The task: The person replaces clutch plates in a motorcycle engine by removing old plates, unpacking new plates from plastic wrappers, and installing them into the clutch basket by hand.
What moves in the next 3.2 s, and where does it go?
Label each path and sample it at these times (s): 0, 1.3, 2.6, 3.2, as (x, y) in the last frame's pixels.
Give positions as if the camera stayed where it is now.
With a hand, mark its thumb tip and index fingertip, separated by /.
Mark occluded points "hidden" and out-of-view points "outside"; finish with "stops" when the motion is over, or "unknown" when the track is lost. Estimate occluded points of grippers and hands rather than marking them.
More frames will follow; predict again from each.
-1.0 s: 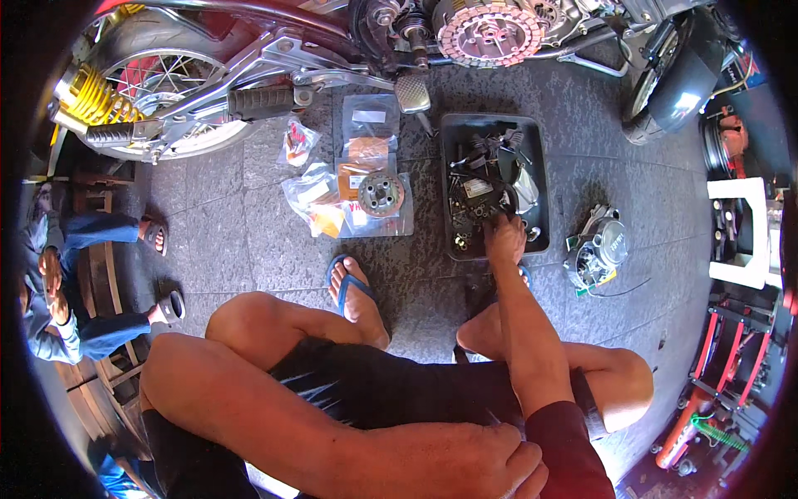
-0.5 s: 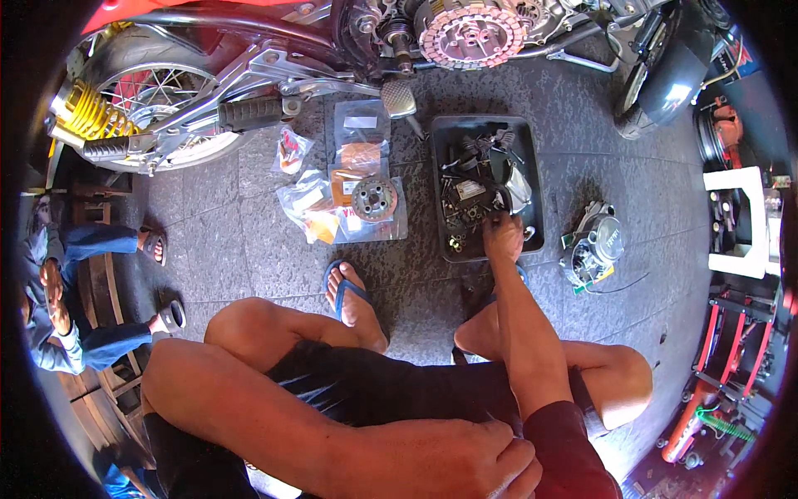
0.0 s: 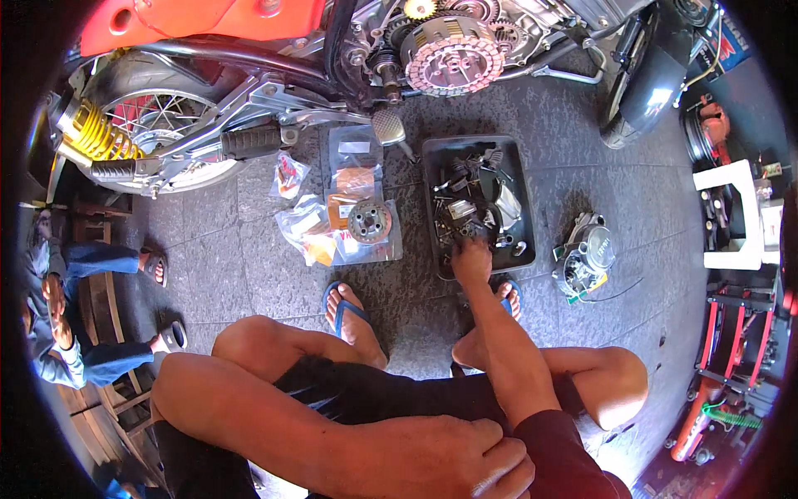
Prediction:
left hand: (492, 494)/(492, 477) (494, 477)/(497, 471) (494, 498)/(479, 485) (454, 479)/(481, 451)
right hand: (457, 247)/(464, 240) (405, 260)/(418, 259) (423, 83)/(502, 59) (422, 84)/(491, 53)

